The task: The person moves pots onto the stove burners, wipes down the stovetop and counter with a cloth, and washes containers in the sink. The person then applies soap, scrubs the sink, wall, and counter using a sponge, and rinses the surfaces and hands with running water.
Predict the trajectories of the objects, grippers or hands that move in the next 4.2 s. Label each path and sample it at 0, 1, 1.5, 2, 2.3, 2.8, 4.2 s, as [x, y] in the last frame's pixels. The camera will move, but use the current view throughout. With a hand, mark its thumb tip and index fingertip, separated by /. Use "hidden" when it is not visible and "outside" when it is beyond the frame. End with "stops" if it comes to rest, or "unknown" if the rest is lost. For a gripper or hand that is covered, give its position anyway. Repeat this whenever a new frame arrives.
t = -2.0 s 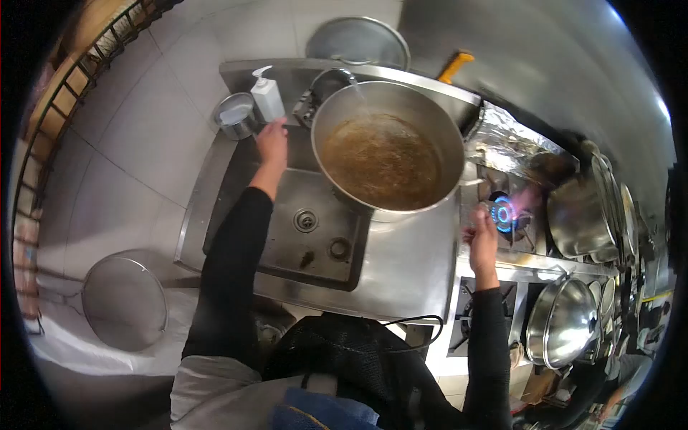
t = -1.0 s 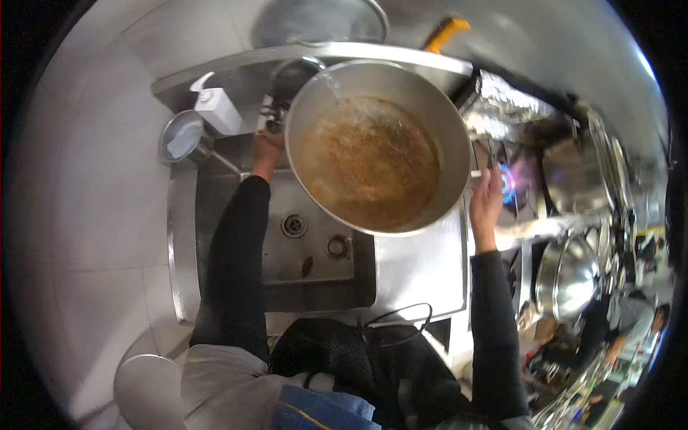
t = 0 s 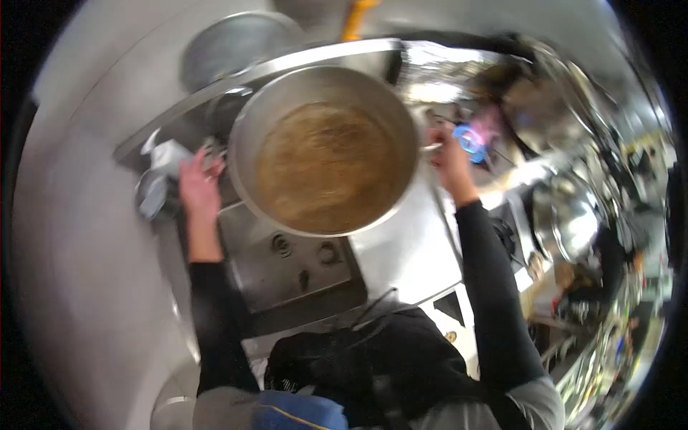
large open metal pot: [324, 152] [435, 146] [474, 129] [449, 163] stops
steel steamer with domed lid: [566, 220] [566, 220] [566, 220] [566, 220] [566, 220] [566, 220] [605, 232]
left hand: [189, 161]/[201, 150] [350, 74]/[352, 80] [429, 63]/[431, 68] [448, 132]/[437, 116] [446, 264]/[452, 239] [432, 218]/[430, 211] [584, 200]/[580, 195]
right hand: [449, 126]/[432, 136] [567, 152]/[559, 169] [563, 148]/[558, 160] [569, 216]/[559, 216] [507, 305]/[503, 308] [583, 271]/[578, 274] [618, 255]/[615, 253]

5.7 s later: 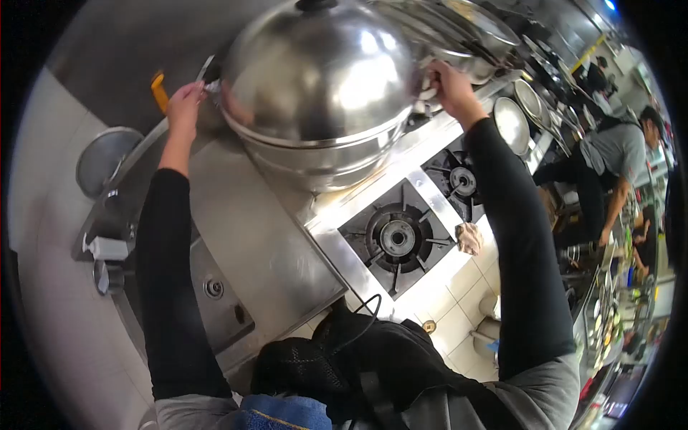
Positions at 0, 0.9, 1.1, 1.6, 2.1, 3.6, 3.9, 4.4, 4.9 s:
beige cloth: [469, 238] [469, 238] [469, 238] [467, 237] [468, 129] [500, 217] [510, 186] [403, 152] [315, 223]
left hand: [201, 81]/[202, 81] [208, 118]/[207, 115] [186, 147]/[182, 139] [299, 294]/[283, 286] [375, 341]/[356, 338] [358, 349]/[358, 344] [382, 351]/[380, 349] [379, 369]/[381, 368] [365, 372]/[364, 370]
right hand: [432, 67]/[432, 67] [434, 129]/[424, 137] [473, 213]/[473, 209] [476, 243]/[476, 241] [467, 136]/[464, 134] [505, 222]/[504, 221] [510, 172]/[509, 165] [415, 151]/[415, 143] [318, 217]/[315, 221]

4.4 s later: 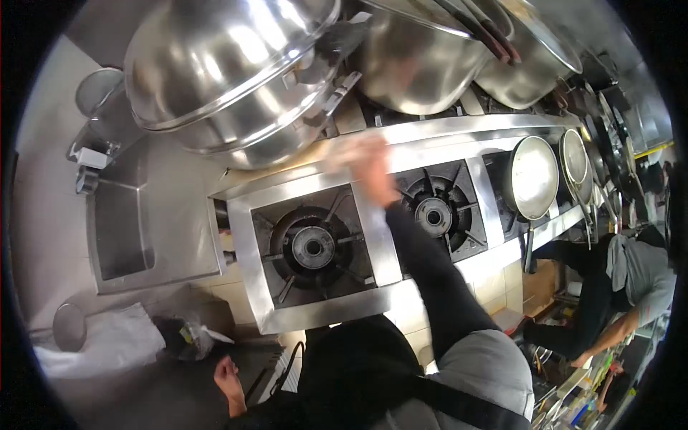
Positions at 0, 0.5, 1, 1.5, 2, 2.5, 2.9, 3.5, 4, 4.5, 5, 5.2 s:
beige cloth: [346, 153] [235, 198] [189, 287] [173, 221] [146, 200] [178, 252] [170, 126] [208, 104] [168, 219] [159, 57] [171, 154] [200, 178]
left hand: [228, 361]/[232, 361] [221, 356]/[223, 353] [191, 283]/[196, 263] [174, 234]/[172, 218] [145, 205]/[152, 198] [162, 199]/[157, 177] [123, 205]/[121, 197] [114, 214]/[118, 210] [143, 268]/[146, 259] [112, 216]/[113, 210] [108, 170]/[113, 169] [148, 212]/[151, 216]
right hand: [360, 156]/[365, 146] [238, 191]/[238, 193] [196, 314]/[199, 295] [266, 319]/[275, 313] [161, 249]/[172, 231] [172, 274]/[181, 251] [164, 137]/[172, 117] [199, 118]/[206, 110] [159, 236]/[163, 224] [146, 74]/[155, 68] [159, 166]/[166, 153] [178, 192]/[186, 177]

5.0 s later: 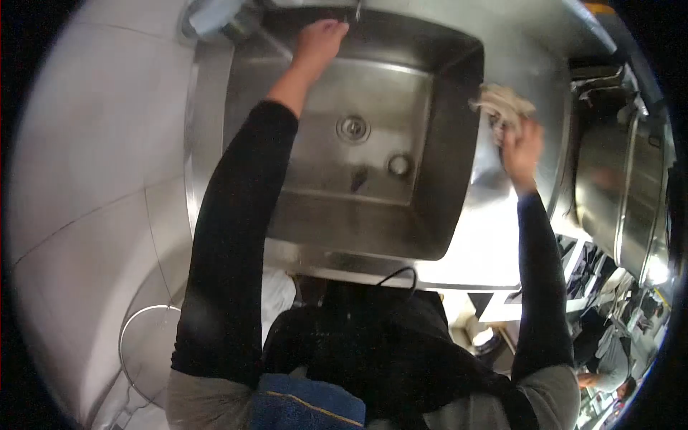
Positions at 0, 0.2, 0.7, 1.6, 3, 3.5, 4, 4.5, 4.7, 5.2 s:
beige cloth: [502, 107] [527, 176] [526, 175] [527, 179] [528, 185] stops
steel wool scrubber: [359, 178] [359, 178] [360, 109] outside [371, 255] [382, 161] [409, 197] [427, 180] [489, 216] [463, 227]
white paper cup: hidden hidden hidden hidden [463, 306] [443, 214] [445, 220] [488, 231] [494, 219] [465, 226]
clear plastic lid: hidden hidden hidden hidden [469, 307] [464, 217] [506, 252] [515, 212] [520, 199] [507, 247]
left hand: [348, 25]/[341, 24] [361, 125]/[354, 130] [364, 117]/[351, 115] outside [368, 258]/[433, 219] [396, 170]/[394, 153] [424, 195]/[447, 191] [427, 181]/[436, 178] [493, 230]/[479, 206] [441, 199]/[475, 193]
right hand: [508, 129]/[519, 117] [523, 191]/[537, 182] [524, 192]/[537, 184] [525, 200]/[541, 188] [515, 303]/[511, 289] [446, 260]/[488, 215] [497, 258]/[500, 217] [507, 222]/[511, 214] [514, 213]/[519, 208] [498, 253]/[515, 220]

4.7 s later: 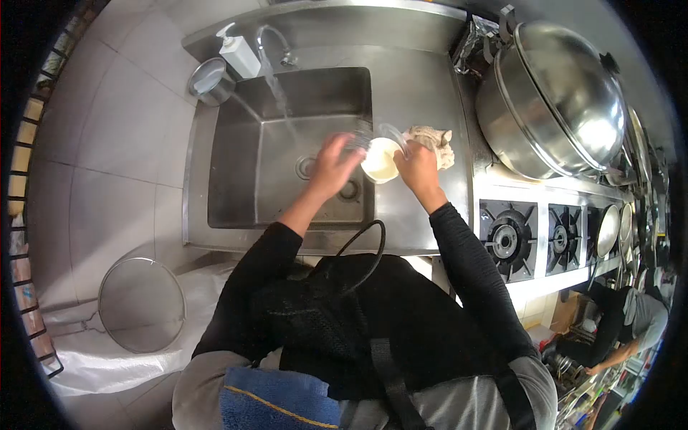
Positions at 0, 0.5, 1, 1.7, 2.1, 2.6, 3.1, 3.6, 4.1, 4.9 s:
beige cloth: [433, 145] [433, 145] [433, 145] [433, 145] [433, 145] [433, 145] [433, 145] [433, 145] [417, 144] [408, 132]
steel wool scrubber: [356, 144] [353, 167] hidden hidden hidden hidden hidden hidden hidden hidden
white paper cup: [381, 160] [349, 161] [350, 160] hidden hidden hidden hidden hidden hidden hidden
clear plastic lid: [392, 138] [360, 145] [361, 152] hidden hidden hidden hidden hidden hidden hidden
left hand: [364, 152]/[351, 144] [326, 148]/[355, 144] [331, 141]/[361, 139] [98, 321]/[96, 227] [133, 377]/[112, 331] unknown
right hand: [399, 153]/[406, 151] [365, 159]/[367, 134] [359, 151]/[353, 129] unknown

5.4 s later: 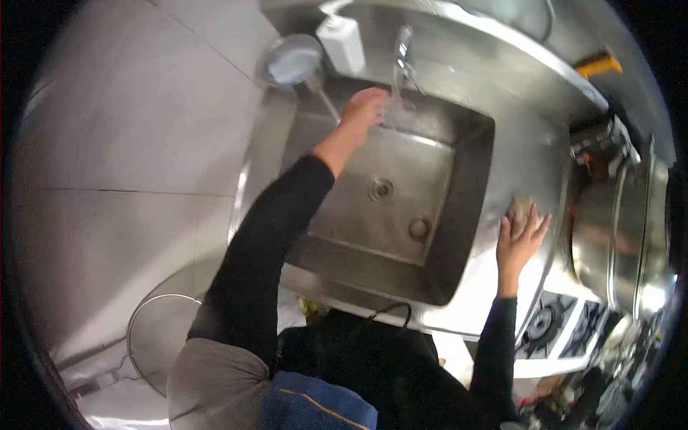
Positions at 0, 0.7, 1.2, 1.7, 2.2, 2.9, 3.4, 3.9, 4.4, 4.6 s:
small steel pot holding a sponge: [294, 61] [378, 127] [396, 136] [387, 147] [382, 161] [514, 169] [530, 189] stops
white pump soap bottle: [342, 44] [342, 44] [342, 44] [342, 44] [342, 44] [343, 50] [475, 163] [508, 163] [504, 153] [504, 152]
left hand: [372, 89]/[372, 91] [353, 128]/[346, 130] [377, 141]/[368, 139] [365, 155]/[355, 153] [356, 167]/[347, 161] [354, 50]/[325, 44] [478, 190]/[483, 147] [511, 199]/[532, 155] [508, 186]/[526, 148] [506, 183]/[527, 147]
right hand: [503, 216]/[527, 202] [375, 129]/[367, 109] [404, 138]/[398, 115] [384, 121]/[388, 122] [416, 148]/[423, 142] [538, 193]/[545, 191] [518, 154]/[507, 170] [548, 180]/[552, 155] [549, 185]/[551, 167] [551, 185]/[552, 163]

